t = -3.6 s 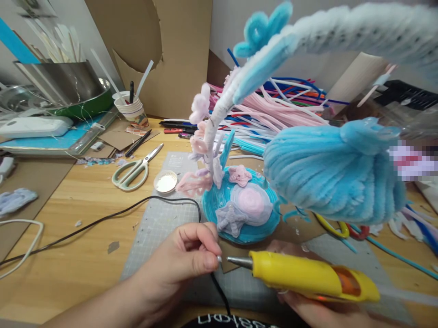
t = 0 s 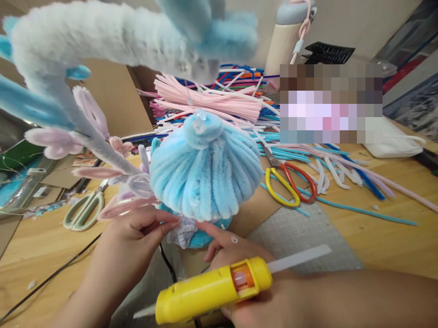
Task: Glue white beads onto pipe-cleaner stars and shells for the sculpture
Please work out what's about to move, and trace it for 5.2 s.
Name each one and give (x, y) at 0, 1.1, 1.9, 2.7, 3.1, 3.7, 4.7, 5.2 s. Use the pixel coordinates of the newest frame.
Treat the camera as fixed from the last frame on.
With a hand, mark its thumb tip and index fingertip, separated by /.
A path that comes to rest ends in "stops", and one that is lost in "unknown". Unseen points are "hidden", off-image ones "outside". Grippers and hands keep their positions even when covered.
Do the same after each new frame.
yellow hot glue gun: hidden (211, 290) (212, 287) (216, 285) (219, 286) stops
left hand: (175, 222)/(178, 221) (177, 222)/(182, 225) (178, 225)/(182, 225) (175, 236)/(177, 227) (174, 238)/(180, 228) (173, 236)/(180, 225) (179, 236)/(180, 219) (178, 239)/(180, 226)

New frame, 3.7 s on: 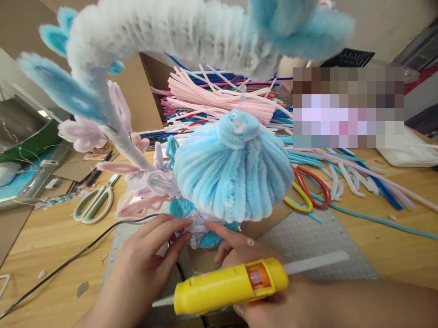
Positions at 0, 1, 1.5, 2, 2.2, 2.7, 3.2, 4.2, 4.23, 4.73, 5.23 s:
yellow hot glue gun: (230, 286) (231, 286) (232, 285) (238, 288) (234, 292) (244, 266) (240, 277) outside outside (273, 296) (267, 298)
right hand: (231, 287)/(230, 304) (236, 289)/(231, 308) (234, 291)/(228, 307) (236, 294)/(229, 293) (237, 298)/(218, 306) (234, 291)/(209, 238) (240, 306)/(210, 249) outside/(242, 319) outside/(241, 317) (239, 299)/(242, 309) (233, 298)/(238, 300)

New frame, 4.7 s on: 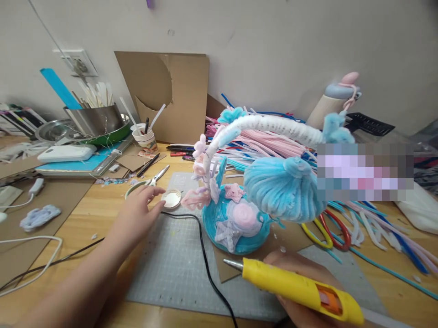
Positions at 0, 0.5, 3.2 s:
left hand: (165, 200)/(164, 194) (175, 192)/(176, 195) (218, 261)/(218, 261)
right hand: (271, 287)/(273, 296) (269, 282)/(269, 289) (273, 300)/(273, 299)

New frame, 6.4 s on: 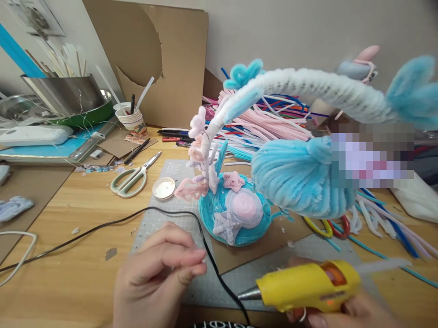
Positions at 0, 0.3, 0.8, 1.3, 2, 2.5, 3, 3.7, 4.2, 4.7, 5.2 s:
yellow hot glue gun: (311, 286) (303, 273) (304, 278) (306, 286) stops
pale lavender pipe-cleaner star: (226, 225) (226, 225) (226, 225) (226, 234) (266, 306) (262, 311) (260, 312) (258, 310) (253, 306) (255, 309) (255, 311)
small white bead: (204, 261) (194, 255) (200, 251) (209, 252) (232, 281) hidden hidden hidden (230, 289) hidden hidden
left hand: (204, 258)/(209, 262) (190, 253)/(195, 258) (195, 250)/(200, 254) (206, 252)/(211, 256) (221, 279)/(235, 293) (222, 287)/(242, 302) (220, 282)/(242, 299) (229, 294)/(239, 285) (223, 289)/(225, 296) (219, 286)/(231, 300) (220, 287)/(235, 306)
right hand: (300, 303)/(287, 308) (296, 260)/(300, 288) (234, 250)/(243, 225) (237, 249)/(231, 225) (264, 326)/(248, 262) outside/(244, 267) outside/(243, 266) (261, 324)/(246, 262) (259, 325)/(248, 267) outside/(247, 274) (258, 326)/(247, 269)

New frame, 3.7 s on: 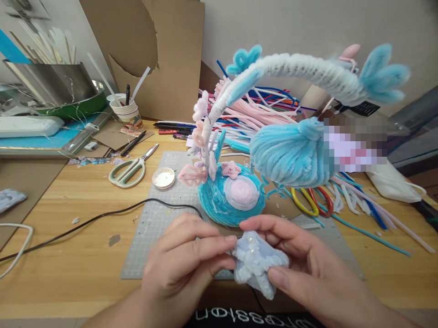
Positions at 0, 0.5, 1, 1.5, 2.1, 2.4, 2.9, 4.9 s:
pale lavender pipe-cleaner star: (257, 261) (253, 260) (255, 262) (254, 264) (251, 266) (250, 270) (250, 263) (244, 241)
small white bead: hidden (233, 250) hidden hidden (246, 268) (247, 273) (240, 261) hidden
left hand: (231, 257)/(241, 246) (226, 252)/(229, 256) (222, 252)/(234, 259) (223, 252)/(238, 262) (223, 257)/(231, 250) (222, 256)/(232, 253) (224, 256)/(233, 249) (230, 242)/(233, 250)
right hand: (260, 272)/(246, 228) (258, 275)/(248, 231) (255, 285)/(247, 237) (257, 276)/(246, 234) (270, 280)/(257, 244) (264, 276)/(260, 249) (262, 278)/(252, 237) unknown

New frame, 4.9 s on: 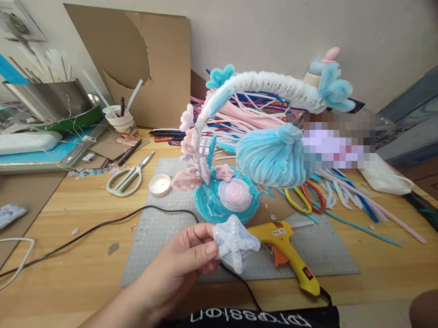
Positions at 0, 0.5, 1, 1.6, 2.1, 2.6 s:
pale lavender pipe-cleaner star: (235, 242) (236, 240) (247, 256) (218, 207) stops
left hand: (219, 244)/(224, 252) (229, 249)/(228, 244) (248, 280)/(236, 271) (219, 214)/(203, 206) (218, 219)/(203, 206) (164, 188)/(164, 188)

